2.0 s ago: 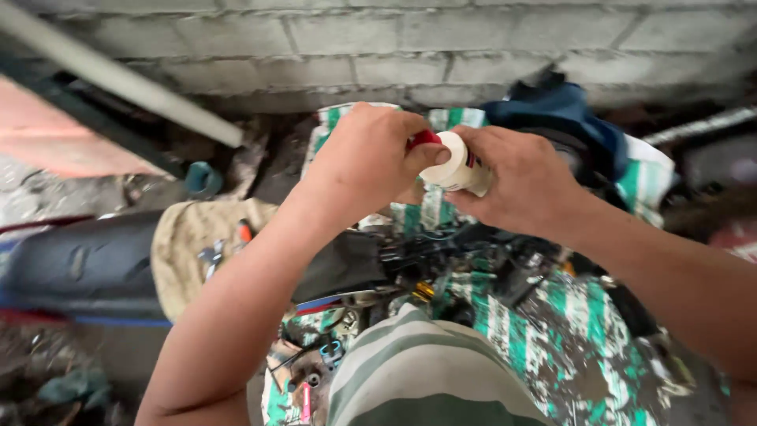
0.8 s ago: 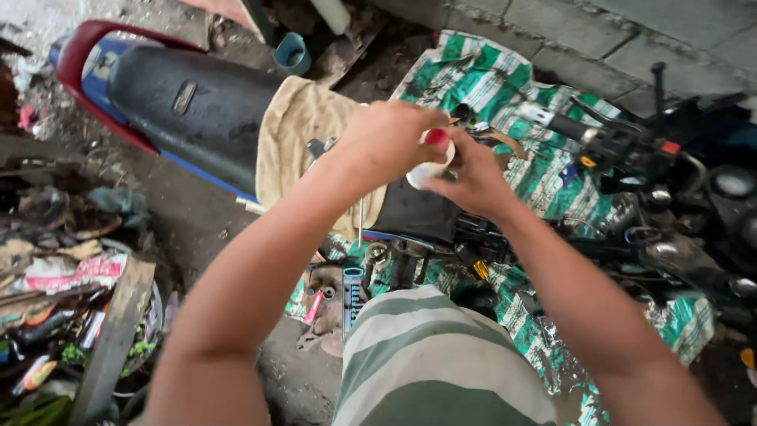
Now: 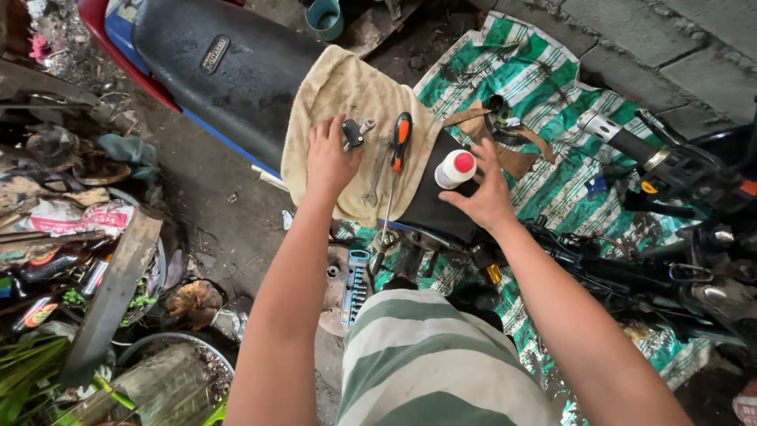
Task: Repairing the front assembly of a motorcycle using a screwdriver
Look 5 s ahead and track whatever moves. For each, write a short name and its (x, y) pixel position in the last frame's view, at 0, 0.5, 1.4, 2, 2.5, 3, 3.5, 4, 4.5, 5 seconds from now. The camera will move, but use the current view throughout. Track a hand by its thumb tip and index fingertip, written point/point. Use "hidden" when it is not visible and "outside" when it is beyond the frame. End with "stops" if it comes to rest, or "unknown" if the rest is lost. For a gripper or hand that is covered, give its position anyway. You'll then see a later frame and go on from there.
orange and black screwdriver: (397, 161) (396, 162) (630, 141) outside outside outside outside outside outside outside
black brake reservoir cover: (351, 134) (349, 135) (421, 198) outside outside outside outside outside outside outside
left hand: (360, 156)/(341, 117) (358, 151)/(345, 108) (419, 231)/(437, 178) outside outside outside outside outside outside outside
right hand: (440, 194)/(487, 139) (392, 226)/(398, 225) (545, 211)/(558, 167) outside outside outside outside outside outside outside

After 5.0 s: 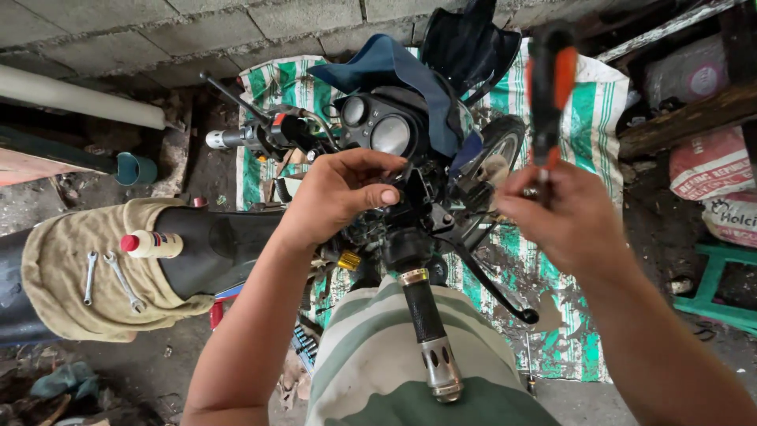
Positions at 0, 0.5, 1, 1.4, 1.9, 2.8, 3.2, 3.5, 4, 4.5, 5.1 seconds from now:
orange and black screwdriver: (546, 148) (468, 136) (468, 142) (468, 138) (470, 138) (482, 144) (465, 130) (453, 116) (548, 60) (565, 29) (403, 35)
black brake reservoir cover: (396, 178) (414, 183) (420, 187) (421, 189) (422, 196) (414, 195) (418, 201) (410, 170) (409, 180) stops
left hand: (395, 197)/(399, 165) (417, 215)/(415, 171) (426, 217)/(421, 170) (416, 202)/(432, 182) (411, 215)/(431, 193) (411, 217)/(433, 196) (431, 215)/(432, 180) (416, 191)/(417, 151) (422, 204)/(408, 155) (427, 208)/(414, 160) (428, 214)/(399, 143)
right hand: (501, 201)/(506, 201) (426, 189)/(436, 167) (425, 189)/(434, 172) (424, 193)/(431, 175) (429, 200)/(428, 183) (433, 209)/(435, 179) (439, 183)/(442, 173) (431, 161)/(438, 149) (528, 101)/(512, 77) (605, 25)/(559, 1) (408, 57)/(395, 6)

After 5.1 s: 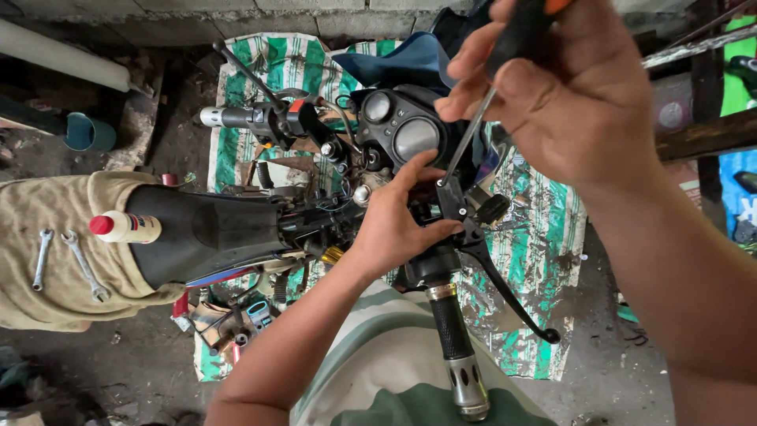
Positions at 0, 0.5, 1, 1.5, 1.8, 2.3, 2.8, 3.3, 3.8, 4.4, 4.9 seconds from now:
orange and black screwdriver: (509, 53) (490, 56) (500, 51) (477, 66) (466, 67) (450, 72) (440, 64) (444, 69) (442, 70) (431, 82) (439, 82)
left hand: (457, 228)/(435, 153) (460, 229)/(437, 155) (459, 225)/(445, 165) (459, 227)/(446, 163) (458, 174)/(446, 144) (450, 151)/(448, 145) (451, 150)/(453, 136) (450, 154)/(447, 143) (449, 155)/(455, 128) (447, 159)/(447, 146) (446, 160)/(437, 160)
right hand: (508, 77)/(506, 20) (490, 79)/(491, 22) (501, 64)/(505, 13) (436, 97)/(480, 7) (457, 93)/(454, 40) (444, 105)/(432, 47) (446, 92)/(431, 34) (441, 97)/(424, 25) (442, 97)/(421, 44) (425, 124)/(415, 62) (417, 126)/(420, 67)

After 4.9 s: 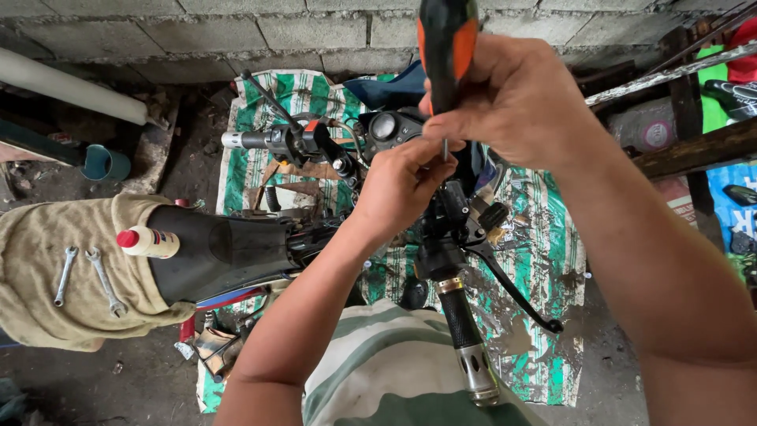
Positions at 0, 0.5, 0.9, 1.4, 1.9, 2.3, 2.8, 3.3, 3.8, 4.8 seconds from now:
orange and black screwdriver: (445, 92) (482, 89) (488, 96) (477, 103) (478, 98) (498, 96) (502, 98) (527, 91) (531, 95) (525, 78)
left hand: (451, 164)/(443, 164) (470, 172)/(480, 146) (476, 181)/(485, 161) (473, 187)/(486, 169) (472, 187)/(485, 160) (459, 227)/(470, 178) (457, 223)/(464, 181) (462, 223)/(464, 175) (461, 221)/(460, 174) (487, 179)/(498, 165)
right hand: (427, 130)/(428, 81) (455, 119)/(461, 79) (462, 128)/(470, 88) (466, 141)/(460, 70) (460, 134)/(455, 81) (472, 131)/(471, 88) (482, 127)/(481, 91) (515, 119)/(506, 79) (533, 112)/(506, 81) (503, 106)/(525, 65)

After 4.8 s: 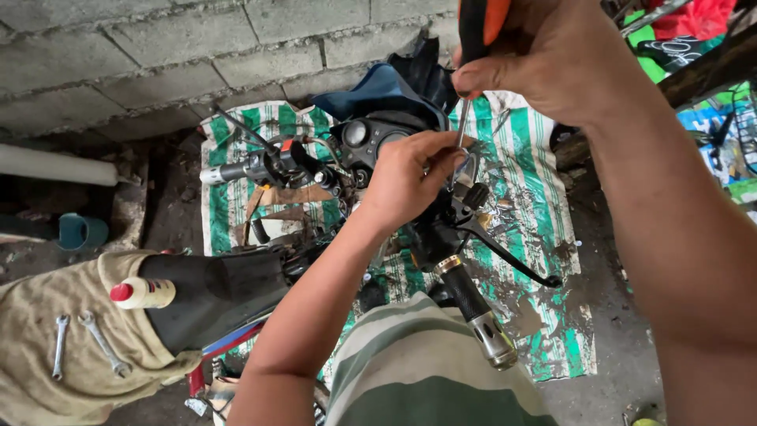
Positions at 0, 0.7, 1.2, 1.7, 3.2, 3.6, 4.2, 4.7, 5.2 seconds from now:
orange and black screwdriver: (473, 53) (482, 75) (471, 68) (477, 83) (482, 78) (482, 77) (479, 82) (486, 94) (483, 96)
left hand: (460, 156)/(468, 141) (448, 204)/(439, 160) (452, 208)/(451, 177) (455, 204)/(458, 191) stops
right hand: (459, 83)/(470, 42) (492, 77)/(463, 36) (459, 89)/(449, 67) (466, 91)/(462, 52) (470, 102)/(454, 69) (449, 108)/(457, 69) (470, 113)/(447, 79) (491, 105)/(467, 66) (486, 98)/(459, 52)

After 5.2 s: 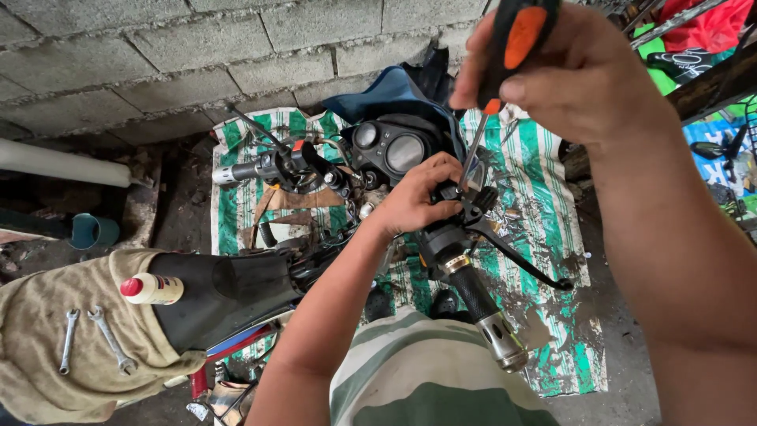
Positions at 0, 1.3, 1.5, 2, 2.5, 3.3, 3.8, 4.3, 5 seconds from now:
orange and black screwdriver: (494, 92) (498, 73) (500, 75) (499, 85) (485, 84) (485, 88) (494, 88) (476, 95) (471, 104)
right hand: (497, 94)/(471, 49) (465, 113)/(468, 69) (492, 94)/(470, 43) (491, 100)/(471, 52) (461, 125)/(477, 83) (471, 107)/(466, 73) (475, 109)/(466, 57) (475, 104)/(473, 70) (465, 129)/(470, 71)

